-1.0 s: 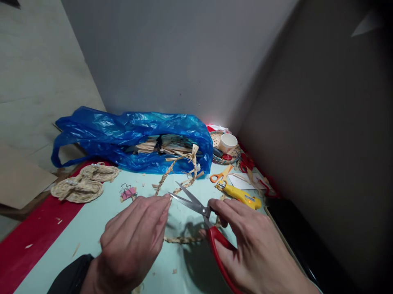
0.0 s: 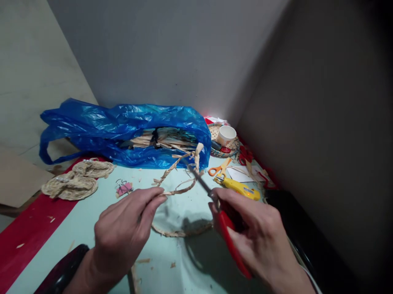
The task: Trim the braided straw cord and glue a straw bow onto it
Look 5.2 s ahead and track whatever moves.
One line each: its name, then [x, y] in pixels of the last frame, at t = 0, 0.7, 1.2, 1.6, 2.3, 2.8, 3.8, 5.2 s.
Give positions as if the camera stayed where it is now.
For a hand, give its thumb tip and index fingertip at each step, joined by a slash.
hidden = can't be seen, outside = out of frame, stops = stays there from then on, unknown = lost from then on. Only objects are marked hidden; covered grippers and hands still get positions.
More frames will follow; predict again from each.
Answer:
red-handled scissors: [218, 207] [208, 214] [188, 225] [192, 221] [198, 211] [199, 213] [201, 216] [213, 210]
braided straw cord: [174, 193] [147, 199] [139, 202] [144, 203] [153, 199] [155, 209] [169, 213] [160, 192]
left hand: [158, 197]/[166, 194] [152, 184]/[150, 185] [146, 184]/[147, 185] [151, 188]/[150, 184] [158, 193]/[156, 190] [161, 204]/[155, 193] [176, 217]/[169, 209] [164, 203]/[164, 202]
right hand: [220, 210]/[212, 210] [194, 213]/[195, 213] [199, 231]/[184, 215] [202, 222]/[191, 206] [208, 217]/[197, 203] [207, 217]/[198, 199] [206, 223]/[196, 198] [200, 220]/[197, 225]

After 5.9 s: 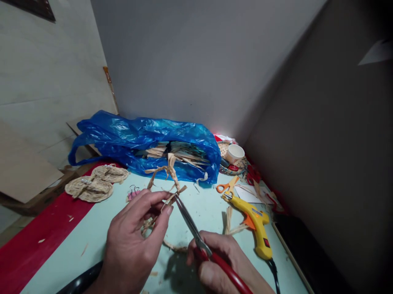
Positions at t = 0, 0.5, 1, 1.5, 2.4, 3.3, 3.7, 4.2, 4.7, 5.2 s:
red-handled scissors: [203, 246] [201, 244] [202, 240] [204, 237] [200, 237] [205, 233] [208, 234] [206, 234] [205, 234] [204, 247]
braided straw cord: [171, 198] [178, 201] [179, 201] [173, 197] [171, 202] [179, 205] [182, 206] [183, 206] [183, 206] [180, 212]
left hand: [173, 206]/[173, 201] [163, 212]/[179, 211] [169, 211]/[177, 205] [175, 198]/[174, 195] [183, 209]/[176, 207] [181, 212]/[181, 219] [187, 217]/[184, 232] [187, 218]/[183, 233] [188, 221]/[186, 237] [188, 216]/[189, 235]
right hand: [195, 273]/[194, 272] [197, 251]/[186, 274] unknown

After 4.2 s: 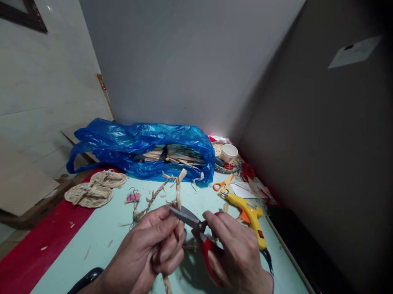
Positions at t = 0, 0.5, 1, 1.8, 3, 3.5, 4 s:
red-handled scissors: [203, 228] [202, 228] [201, 240] [201, 237] hidden [203, 241] [220, 217]
braided straw cord: [179, 203] [179, 203] [177, 208] [176, 208] [169, 195] [175, 199] [182, 205]
left hand: [183, 212]/[180, 226] [184, 215]/[183, 230] [184, 211]/[185, 228] [186, 213]/[187, 225] [175, 203]/[177, 194] [181, 209]/[182, 200] [183, 209]/[180, 197]
right hand: [208, 234]/[201, 217] [197, 236]/[199, 225] [187, 242]/[196, 251] [182, 249]/[195, 247] unknown

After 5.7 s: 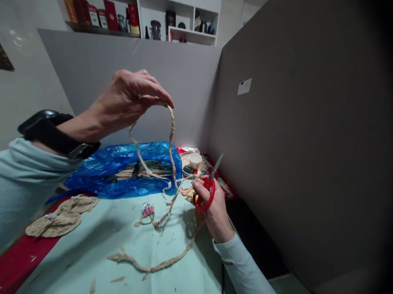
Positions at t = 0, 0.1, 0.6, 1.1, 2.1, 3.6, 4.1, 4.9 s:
red-handled scissors: [209, 181] [210, 180] [196, 190] [175, 205] [157, 225] [159, 227] [160, 230] [168, 226]
braided straw cord: [176, 186] [176, 186] [163, 214] [154, 223] [137, 227] [141, 230] stops
thin twisted straw strand: [138, 149] [146, 146] [83, 229] stops
left hand: [145, 86]/[165, 100] [151, 96]/[166, 107] [130, 215]/[140, 201] [152, 208]/[156, 208] [139, 213]/[139, 213] [138, 215]/[142, 217] [140, 213]/[143, 217] [140, 214]/[145, 220]
right hand: [195, 180]/[201, 178] [195, 179]/[201, 177] [179, 190]/[188, 185] [151, 222]/[165, 204] [149, 246]/[153, 222] [156, 233]/[156, 228] [165, 236]/[157, 233] [160, 223]/[163, 228]

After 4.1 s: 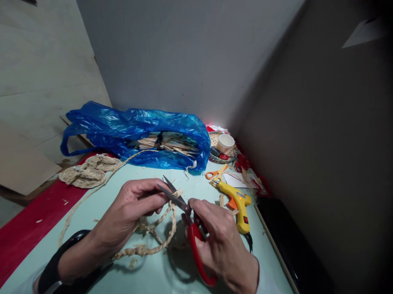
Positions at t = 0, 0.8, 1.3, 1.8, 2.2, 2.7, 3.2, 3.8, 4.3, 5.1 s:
red-handled scissors: [189, 215] [202, 217] [205, 205] [208, 200] [211, 199] [205, 200] [205, 198] [192, 204] [192, 207] [222, 194]
braided straw cord: [174, 219] [172, 220] [186, 230] [192, 222] [191, 213] [186, 208] [181, 208] [174, 208] [171, 209] [195, 214]
left hand: [171, 194]/[175, 200] [173, 196]/[178, 205] [174, 201]/[180, 213] [168, 185]/[168, 191] [160, 160]/[165, 160] [170, 163]/[163, 161] [186, 190]/[183, 194] [178, 193]/[175, 194] [175, 191]/[172, 193] [196, 220]/[200, 220]
right hand: [195, 224]/[185, 218] [192, 210]/[195, 217] [182, 226]/[190, 202] [189, 211]/[193, 197] [187, 207]/[194, 194] [184, 206]/[192, 194] [184, 205]/[192, 193] [198, 216]/[187, 196] [195, 218]/[187, 204] [192, 204]/[208, 184]

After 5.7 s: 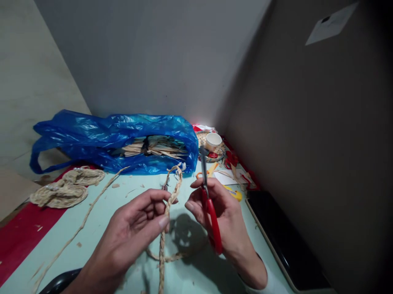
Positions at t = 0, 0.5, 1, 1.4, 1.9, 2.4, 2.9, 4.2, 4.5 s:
red-handled scissors: [208, 201] [203, 200] [200, 209] [198, 211] [201, 204] [177, 223] [180, 219] [179, 233] [182, 233]
braided straw cord: [166, 214] [167, 216] [169, 223] [167, 220] [167, 217] [144, 202] [141, 203] [147, 206] [147, 208]
left hand: [171, 210]/[170, 198] [171, 208]/[170, 214] [175, 210]/[175, 215] [171, 206]/[169, 206] [169, 203]/[166, 202] [144, 178]/[139, 178] [143, 181]/[138, 180] [148, 183]/[137, 183] [145, 187]/[135, 185]
right hand: [185, 203]/[193, 189] [173, 218]/[188, 192] [177, 209]/[187, 194] [177, 209]/[186, 195] [176, 209]/[187, 195] [162, 246]/[169, 231] [165, 251]/[171, 232] [165, 242]/[176, 253] [165, 238]/[179, 250]

